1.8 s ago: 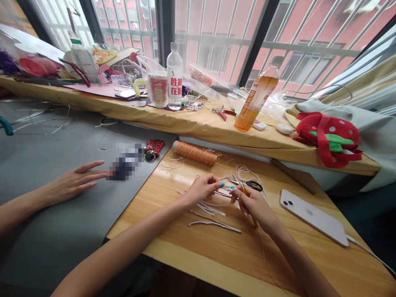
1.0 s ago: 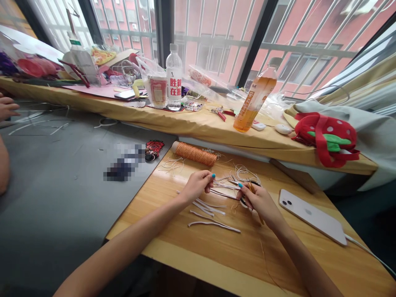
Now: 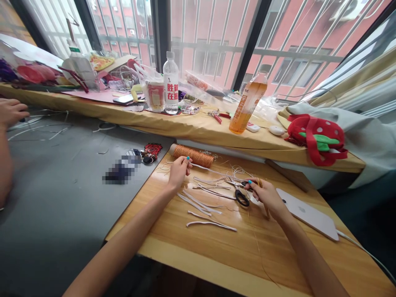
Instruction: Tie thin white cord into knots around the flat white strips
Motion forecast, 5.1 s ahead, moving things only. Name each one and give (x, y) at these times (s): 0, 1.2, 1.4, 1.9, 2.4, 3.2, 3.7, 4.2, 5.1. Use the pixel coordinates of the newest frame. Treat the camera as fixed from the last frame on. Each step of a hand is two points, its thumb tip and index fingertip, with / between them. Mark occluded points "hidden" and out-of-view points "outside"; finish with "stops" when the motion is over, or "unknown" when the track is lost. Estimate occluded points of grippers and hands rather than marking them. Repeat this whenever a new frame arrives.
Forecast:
long flat white strip: (217, 172) (225, 173) (225, 172) (223, 170) (222, 170) (221, 174) (226, 180) (215, 193) (219, 188)
yellow utility knife: (263, 193) (266, 189) (267, 189) hidden hidden (273, 196) (263, 195) (250, 198) (246, 201)
left hand: (189, 157)/(191, 163) (195, 162)/(198, 162) (191, 163)/(198, 162) (189, 161)/(190, 162) (187, 160)/(189, 163) (189, 158)/(188, 165) (205, 168)/(205, 161) (222, 192)/(219, 193) (214, 189)/(210, 193)
right hand: (248, 182)/(244, 181) (258, 178)/(256, 186) (261, 180)/(257, 185) (262, 182)/(255, 180) (260, 180)/(255, 180) (257, 178)/(252, 177) (249, 181)/(245, 180) (238, 190)/(233, 185) (237, 194)/(228, 187)

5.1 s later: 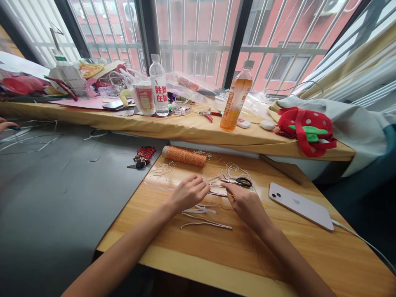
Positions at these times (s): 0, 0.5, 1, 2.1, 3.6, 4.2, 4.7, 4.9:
long flat white strip: (212, 186) (212, 191) (213, 193) (215, 192) (215, 186) (213, 199) (216, 188) (215, 186)
yellow utility knife: (239, 198) (245, 199) (245, 200) (244, 201) hidden (236, 205) (245, 197) (247, 194)
left hand: (207, 188)/(203, 192) (205, 187)/(202, 192) (205, 187)/(202, 191) (205, 190)/(203, 194) (202, 184)/(200, 188) (210, 194)/(207, 195) (202, 184)/(200, 187) (198, 183)/(198, 184)
right hand: (230, 192)/(221, 185) (226, 190)/(225, 189) (225, 190)/(227, 193) (228, 193)/(226, 195) (232, 193)/(226, 193) (221, 197)/(213, 190) (232, 192)/(225, 192) (234, 189)/(228, 189)

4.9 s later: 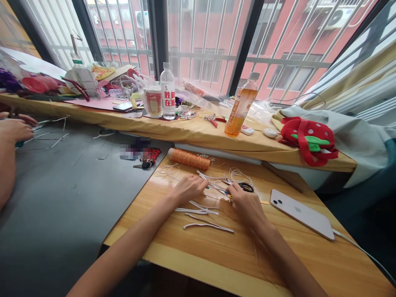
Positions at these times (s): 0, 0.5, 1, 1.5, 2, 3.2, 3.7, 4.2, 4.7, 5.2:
long flat white strip: (217, 189) (216, 178) (215, 176) (216, 172) (217, 168) (210, 168) (242, 187) (218, 195) (222, 190) (226, 191)
yellow utility knife: (249, 199) (262, 197) (264, 193) (271, 194) (276, 195) (271, 198) (263, 195) stops
left hand: (201, 186)/(201, 187) (188, 174)/(188, 176) (185, 170)/(185, 173) (183, 165)/(182, 167) (179, 159)/(177, 162) (191, 171)/(191, 172) (216, 197)/(215, 196) (213, 194)/(220, 188) (216, 191)/(212, 192) (221, 194)/(220, 196)
right hand: (236, 194)/(230, 193) (247, 187)/(241, 185) (251, 185)/(245, 182) (255, 185)/(250, 183) (260, 180)/(256, 180) (244, 182)/(241, 180) (239, 182)/(234, 186) (218, 195)/(218, 202) (224, 193)/(220, 184) (229, 188)/(224, 187)

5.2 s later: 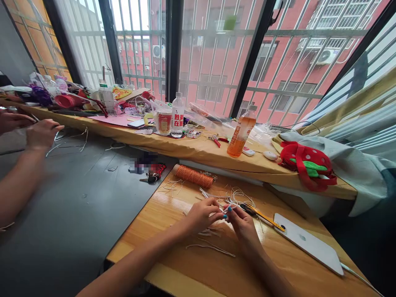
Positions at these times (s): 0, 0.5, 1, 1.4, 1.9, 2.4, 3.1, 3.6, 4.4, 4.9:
long flat white strip: (228, 211) (236, 206) (230, 204) (232, 207) (235, 207) (234, 208) (235, 206) (235, 209) (235, 212) (238, 213)
left hand: (222, 214)/(222, 216) (222, 214)/(227, 212) (220, 217)/(222, 222) (218, 214)/(221, 215) (218, 212)/(221, 212) (214, 212)/(218, 211) (217, 214)/(217, 214) (219, 209)/(216, 210) (218, 212)/(215, 214) (218, 211)/(217, 200)
right hand: (230, 208)/(225, 207) (241, 203)/(239, 201) (224, 210)/(220, 209) (227, 208)/(224, 212) (225, 210)/(221, 208) (225, 210)/(221, 209) (233, 207)/(229, 210) (233, 207)/(229, 208) (230, 208)/(228, 212) (230, 208)/(228, 214)

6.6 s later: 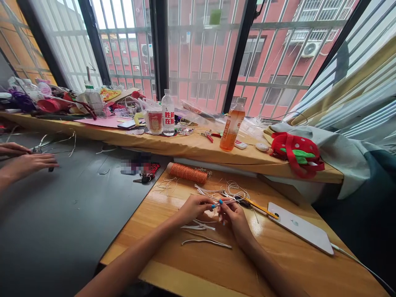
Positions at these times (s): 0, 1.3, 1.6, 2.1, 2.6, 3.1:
long flat white strip: (224, 202) (228, 197) (233, 195) (228, 189) (210, 171) (224, 182)
spool of orange thread: (187, 173) (187, 173) (188, 172) (172, 175) (166, 177) (166, 178)
left hand: (214, 206)/(217, 209) (207, 198)/(209, 199) (187, 177)/(194, 165) (175, 175)/(174, 164) (172, 175)/(171, 164) (193, 175)/(197, 170)
right hand: (221, 202)/(219, 202) (236, 195)/(235, 199) (235, 195)/(235, 197) (235, 196)/(233, 192) (216, 175)/(210, 171) (230, 186)/(224, 182)

